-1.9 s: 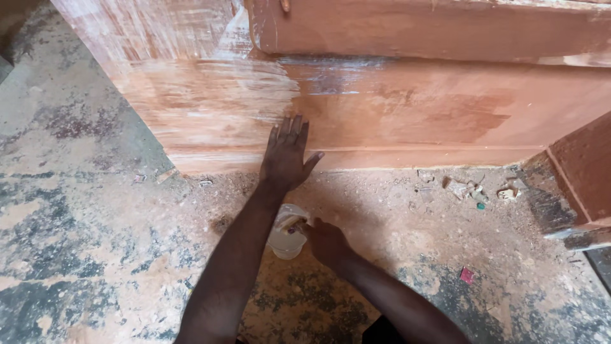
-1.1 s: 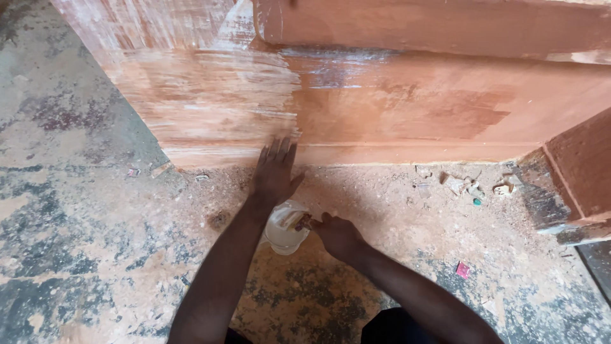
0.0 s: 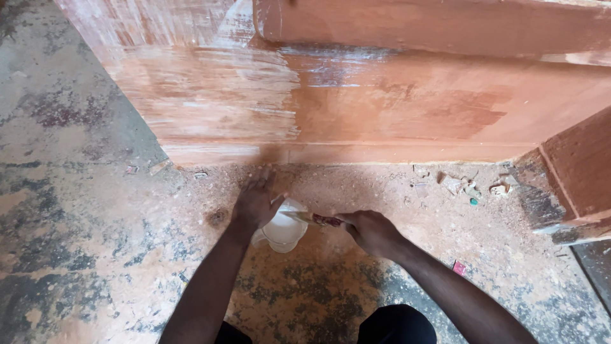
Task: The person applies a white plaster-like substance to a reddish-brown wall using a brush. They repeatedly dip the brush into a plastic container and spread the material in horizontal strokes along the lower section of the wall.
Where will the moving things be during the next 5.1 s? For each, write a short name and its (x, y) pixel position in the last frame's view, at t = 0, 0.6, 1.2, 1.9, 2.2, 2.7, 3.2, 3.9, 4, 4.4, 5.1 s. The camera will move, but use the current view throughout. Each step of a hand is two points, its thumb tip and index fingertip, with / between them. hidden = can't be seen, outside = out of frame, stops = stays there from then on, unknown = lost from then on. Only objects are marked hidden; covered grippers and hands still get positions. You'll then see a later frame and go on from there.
paintbrush with dark red handle: (316, 219) (342, 227) (418, 113) (322, 77) (442, 102) (403, 88) (403, 90) (402, 83) (365, 91) (418, 101) (358, 107)
left hand: (287, 195)/(273, 168) (299, 204)/(284, 176) (348, 133)/(331, 96) (367, 121)/(348, 78) (349, 136)/(332, 99) (352, 137)/(335, 99) (349, 136)/(331, 96) (352, 143)/(335, 102) (349, 144)/(334, 100) (344, 151)/(328, 109) (339, 155)/(322, 115)
right hand: (347, 228)/(336, 218) (368, 223)/(367, 226) (425, 144)/(427, 133) (340, 124)/(333, 115) (466, 111)/(459, 110) (411, 115)/(402, 103) (430, 103)/(416, 103) (407, 116)/(406, 99) (378, 119)/(377, 100) (446, 104)/(437, 98) (363, 136)/(362, 121)

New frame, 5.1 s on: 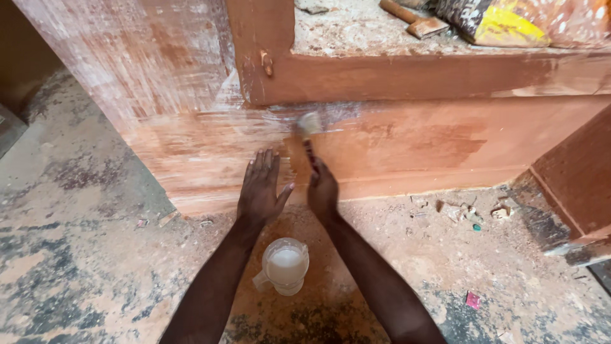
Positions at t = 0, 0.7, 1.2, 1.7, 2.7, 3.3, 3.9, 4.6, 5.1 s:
paintbrush with dark red handle: (307, 142) (399, 147) (329, 150) (311, 250) (306, 250) (326, 242) (317, 249) (342, 239) (398, 131)
left hand: (293, 185)/(275, 152) (301, 189)/(284, 157) (302, 193)/(285, 162) (289, 204)/(269, 173) (292, 231)/(276, 208) (294, 230)/(278, 207) (294, 226)/(277, 203) (298, 219)/(282, 195) (340, 172)/(320, 139)
right hand: (314, 166)/(313, 154) (406, 164)/(408, 155) (338, 175)/(339, 162) (338, 251)/(324, 244) (319, 246)/(321, 247) (341, 231)/(345, 237) (342, 259)/(330, 249) (371, 247)/(353, 238) (401, 155)/(404, 141)

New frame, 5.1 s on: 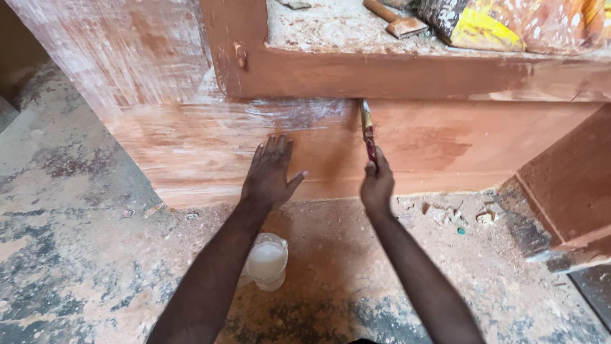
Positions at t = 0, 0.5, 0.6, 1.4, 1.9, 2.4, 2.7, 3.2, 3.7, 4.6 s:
paintbrush with dark red handle: (368, 136) (285, 110) (270, 107) (337, 127) (272, 124) (301, 135) (343, 138) (307, 135) (278, 144) (277, 148)
left hand: (304, 173)/(287, 139) (305, 151)/(285, 117) (304, 148)/(284, 114) (264, 150)/(253, 124) (280, 133)/(268, 108) (277, 143)/(262, 120) (276, 150)/(262, 128) (279, 152)/(266, 130) (269, 152)/(255, 128) (263, 162)/(248, 142)
right hand: (370, 159)/(374, 145) (292, 147)/(273, 136) (281, 147)/(266, 139) (338, 144)/(346, 134) (270, 154)/(273, 135) (311, 152)/(311, 144) (348, 155)/(352, 147) (304, 157)/(308, 149) (287, 162)/(287, 155) (283, 171)/(286, 159)

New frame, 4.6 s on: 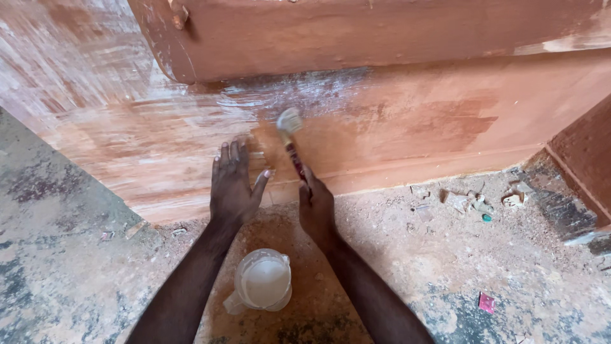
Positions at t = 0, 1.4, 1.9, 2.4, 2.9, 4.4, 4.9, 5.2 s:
paintbrush with dark red handle: (289, 146) (269, 276) (287, 281) (307, 284) (291, 285) (414, 105) (482, 109) (356, 115)
left hand: (268, 172)/(241, 141) (243, 228)/(218, 203) (245, 229)/(220, 204) (253, 225)/(228, 199) (254, 216)/(229, 189) (354, 144)/(328, 105) (354, 146)/(327, 107) (342, 145)/(314, 107)
right hand: (302, 182)/(305, 162) (287, 280)/(279, 276) (310, 289)/(303, 282) (338, 295)/(324, 284) (319, 275)/(321, 282) (441, 129)/(441, 117) (485, 145)/(491, 134) (368, 155)/(371, 139)

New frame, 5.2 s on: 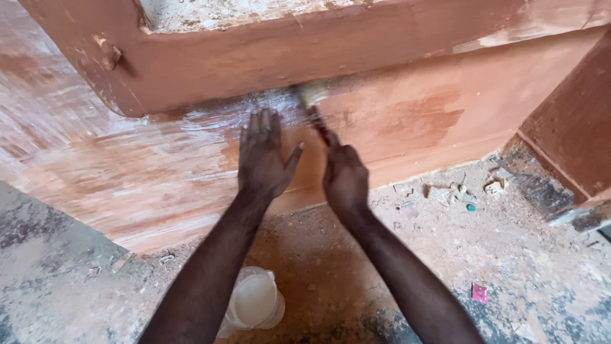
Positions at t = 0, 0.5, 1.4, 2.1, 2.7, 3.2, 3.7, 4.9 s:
paintbrush with dark red handle: (313, 112) (304, 112) (343, 107) (344, 111) (289, 252) hidden hidden (275, 264)
left hand: (304, 143)/(272, 109) (282, 152)/(251, 113) (325, 154)/(286, 127) (301, 184)/(270, 158) (275, 202)/(244, 173) (279, 208)/(251, 179) (275, 211)/(247, 183) (279, 208)/(251, 181)
right hand: (331, 150)/(333, 134) (332, 135)/(333, 121) (354, 135)/(354, 122) (372, 131)/(368, 124) (331, 256)/(313, 244) (256, 289)/(250, 284) (231, 285)/(228, 279) (297, 260)/(287, 254)

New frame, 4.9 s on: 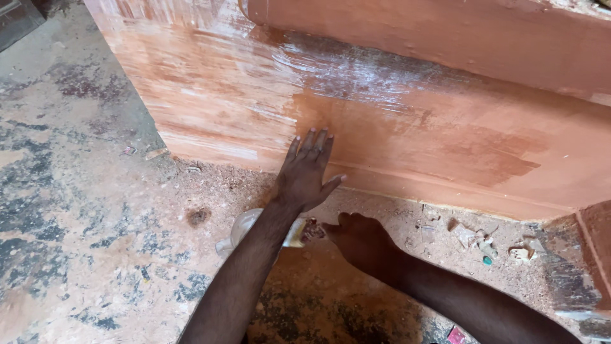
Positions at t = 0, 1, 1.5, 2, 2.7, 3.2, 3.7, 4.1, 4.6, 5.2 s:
paintbrush with dark red handle: (310, 230) (313, 238) (371, 194) (386, 133) (422, 129) (460, 138) (352, 113) (510, 148) (351, 123) (288, 240)
left hand: (343, 177)/(327, 134) (331, 174)/(312, 133) (339, 169)/(323, 127) (361, 165)/(344, 120) (346, 162)/(328, 116) (352, 165)/(335, 119) (342, 157)/(321, 107) (345, 163)/(327, 116) (342, 159)/(322, 112) (324, 158)/(302, 113)
right hand: (335, 238)/(326, 227) (338, 228)/(352, 241) (398, 213)/(391, 215) (373, 160)/(379, 158) (434, 160)/(439, 151) (451, 171)/(450, 162) (358, 138)/(353, 129) (505, 175)/(505, 163) (355, 155)/(351, 153) (305, 245)/(294, 237)

